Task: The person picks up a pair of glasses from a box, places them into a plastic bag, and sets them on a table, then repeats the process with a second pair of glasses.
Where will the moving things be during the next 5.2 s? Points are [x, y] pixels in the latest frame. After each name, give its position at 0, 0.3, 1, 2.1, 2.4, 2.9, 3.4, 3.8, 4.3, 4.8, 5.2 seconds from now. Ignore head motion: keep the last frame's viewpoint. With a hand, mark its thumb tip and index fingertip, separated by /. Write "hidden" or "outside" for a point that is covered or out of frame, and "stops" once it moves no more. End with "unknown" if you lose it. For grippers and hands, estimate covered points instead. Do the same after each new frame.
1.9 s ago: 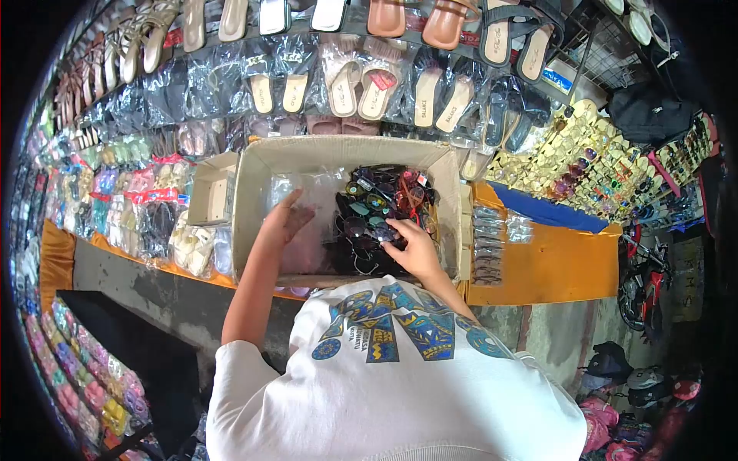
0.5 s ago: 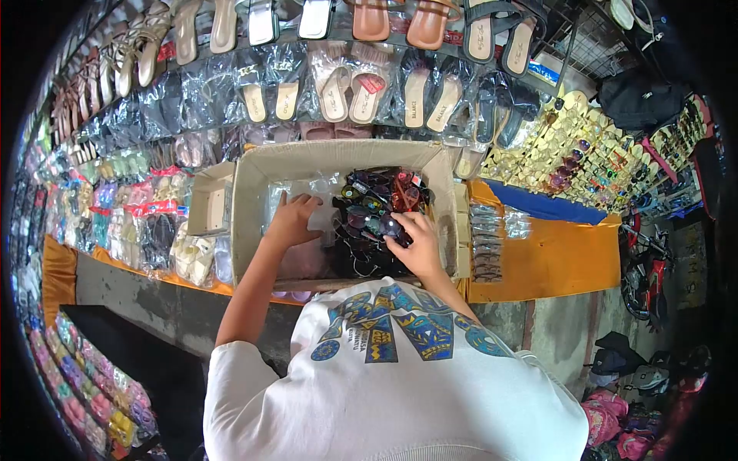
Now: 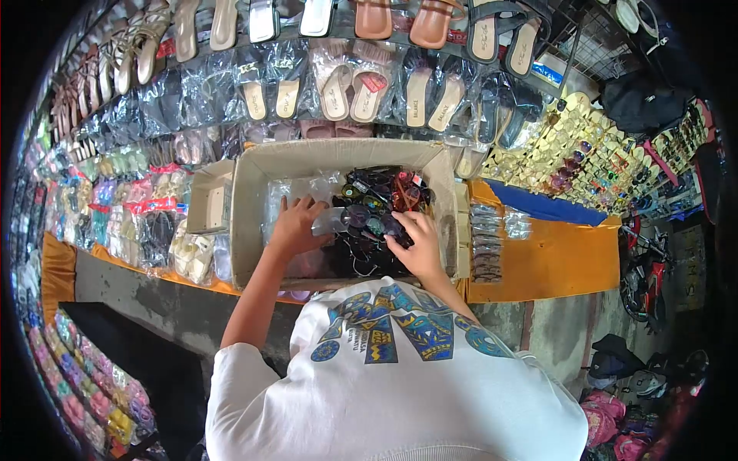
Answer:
dark-lens sunglasses: [371, 222] [367, 225] [364, 224] [356, 230] [359, 228] [381, 231] [424, 242] [477, 249] [540, 259] [561, 254] [559, 258]
clear plastic sleeve: [327, 221] [336, 223] [353, 224] [355, 228] [359, 227] [381, 230] [423, 241] [478, 248] [541, 257] [560, 254] [559, 257]
left hand: [328, 238]/[326, 206] [331, 241]/[335, 207] [324, 216]/[316, 204] [339, 227]/[336, 214] [345, 226]/[342, 213] [364, 232]/[363, 215] [408, 241]/[410, 223] [461, 245]/[467, 232] [528, 255]/[527, 247] [551, 257]/[548, 249] [548, 258]/[548, 252]
right hand: [390, 238]/[396, 215] [388, 240]/[392, 217] [390, 239]/[394, 213] [395, 227]/[395, 218] [398, 227]/[399, 215] [422, 231]/[420, 227] [453, 249]/[452, 242] [500, 261]/[500, 253] [553, 266]/[554, 262] [577, 257]/[572, 255] [573, 262]/[572, 258]

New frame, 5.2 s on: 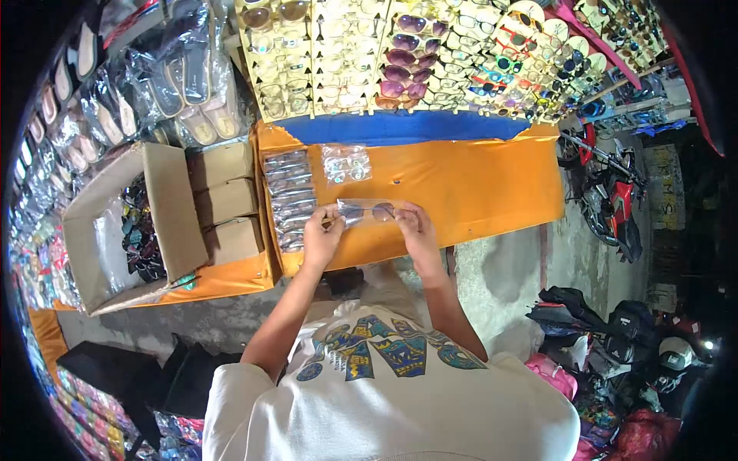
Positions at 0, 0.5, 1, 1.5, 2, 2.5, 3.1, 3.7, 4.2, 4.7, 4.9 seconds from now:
dark-lens sunglasses: [367, 213] [399, 164] [397, 151] [395, 149] stops
clear plastic sleeve: [367, 212] [399, 163] [397, 151] stops
left hand: [341, 219]/[339, 209] [380, 165]/[376, 158] [383, 159]/[378, 148] [383, 156]/[373, 146] [384, 156]/[374, 142] [387, 188]/[382, 173] [283, 280]/[277, 272] [182, 403]/[178, 397] [163, 407]/[160, 401] [100, 360]/[99, 355] [88, 340]/[88, 335]
right hand: [399, 217]/[403, 206] [419, 170]/[424, 158] [416, 160]/[417, 147] [415, 159]/[415, 143] [415, 167]/[415, 147] [424, 172]/[425, 150] [389, 191]/[385, 176] [193, 302]/[183, 290] [135, 295]/[125, 286] [145, 252]/[136, 243] [139, 252]/[133, 244]

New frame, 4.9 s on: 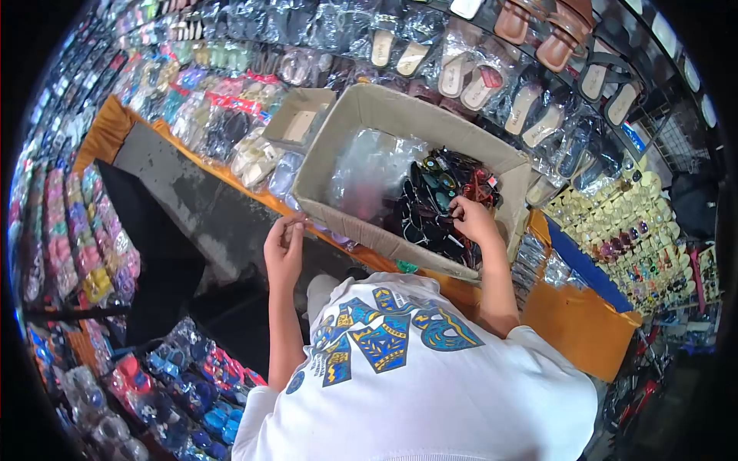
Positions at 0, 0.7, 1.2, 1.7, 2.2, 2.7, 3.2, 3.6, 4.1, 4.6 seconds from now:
clear plastic sleeve: hidden hidden hidden [382, 144] [389, 136] [415, 196] [424, 204] [416, 178] [408, 173] [405, 175]
left hand: [299, 224]/[301, 217] [359, 161]/[360, 155] [365, 144]/[369, 141] [361, 138]/[368, 138] [353, 130]/[350, 122] [391, 196]/[381, 168] [400, 221]/[409, 181] [393, 196]/[392, 160] [390, 195]/[384, 161] [387, 195]/[381, 163]
right hand: [458, 221]/[454, 208] [461, 234]/[463, 223] [463, 231]/[464, 220] [464, 231]/[466, 220] [460, 217]/[466, 201] [448, 210]/[446, 205] [456, 216]/[454, 210] [516, 199]/[518, 193] [486, 196]/[483, 189] [476, 199]/[477, 191]

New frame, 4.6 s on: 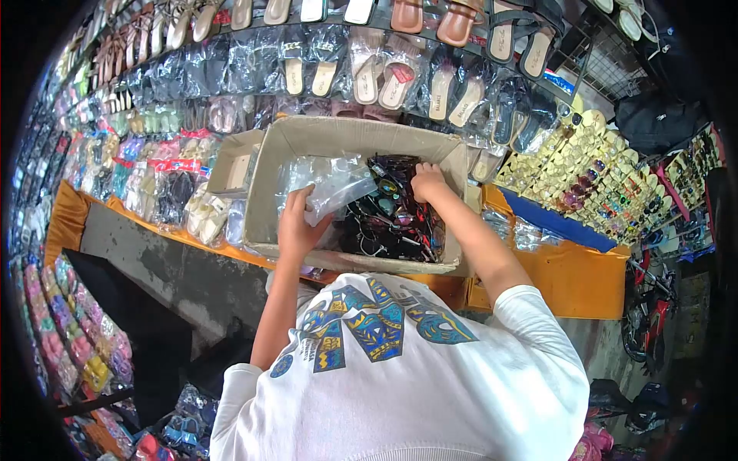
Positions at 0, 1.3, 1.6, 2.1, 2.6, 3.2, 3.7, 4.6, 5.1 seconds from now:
clear plastic sleeve: [340, 191] [338, 194] [338, 194] [338, 193] [336, 190] [341, 193] [342, 195] [347, 203] [347, 209]
red-tinted sunglasses: hidden [425, 186] [419, 184] [419, 175] [411, 187] [411, 170] [400, 174] [352, 202] [346, 210]
right hand: [421, 194]/[420, 185] [422, 204]/[417, 185] [414, 201]/[415, 186] [413, 175]/[421, 171] [410, 182]/[421, 165] [440, 167]/[439, 165] [424, 171]/[423, 169] [381, 193]/[382, 191] [377, 205]/[374, 201]

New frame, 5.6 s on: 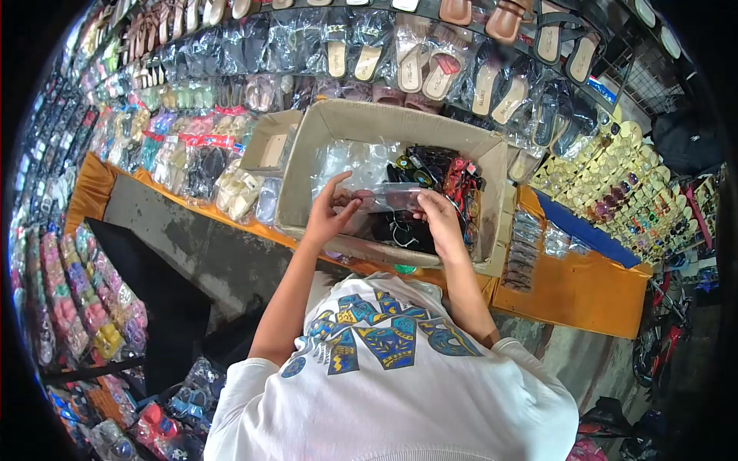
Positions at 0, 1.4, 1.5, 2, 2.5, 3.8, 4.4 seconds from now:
clear plastic sleeve: [386, 198] [397, 213] [403, 227] [480, 315] [550, 320] [580, 256] [577, 254]
red-tinted sunglasses: [383, 201] [395, 213] [400, 229] [480, 316] [549, 320] [580, 256] [577, 255]
left hand: [357, 204]/[351, 176] [355, 218]/[355, 210] [360, 233]/[360, 231] [452, 319]/[451, 318] [540, 315]/[537, 312] [579, 256]/[571, 246] [582, 255]/[576, 247]
right hand: [420, 198]/[412, 194] [437, 219]/[439, 206] [442, 232]/[443, 219] [509, 318]/[511, 306] [565, 325]/[567, 315] [588, 261]/[587, 255] [581, 260]/[581, 253]

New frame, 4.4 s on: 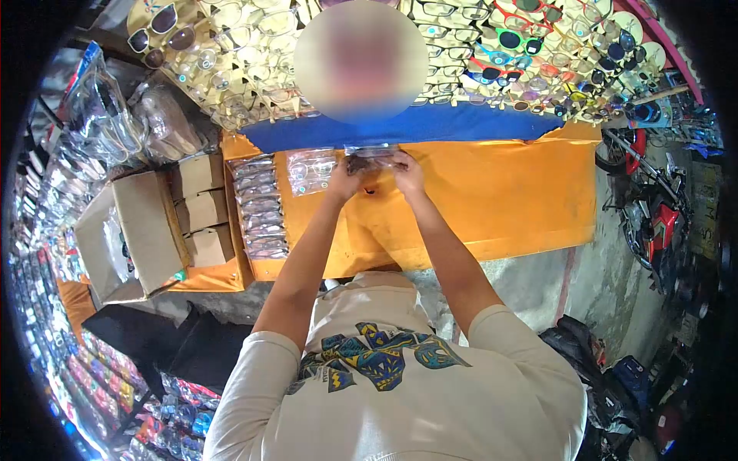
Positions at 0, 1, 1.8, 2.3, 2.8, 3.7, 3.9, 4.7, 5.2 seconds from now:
pink-framed glasses: hidden hidden hidden hidden hidden [129, 234] [134, 225] [112, 247] [100, 292]
left hand: [365, 168]/[358, 156] [264, 276]/[263, 270] [143, 357]/[141, 350] [116, 338]/[116, 333] [94, 306]/[94, 302] [95, 281]/[94, 277] [95, 282]/[94, 278] [94, 285]/[93, 280] [99, 295]/[95, 286]
right hand: [392, 165]/[392, 153] [402, 216]/[406, 203] [124, 294]/[120, 287] [126, 253]/[124, 237] [123, 239]/[121, 227] [132, 247]/[134, 241] [139, 243]/[140, 236] [112, 249]/[112, 242] [102, 294]/[97, 287]

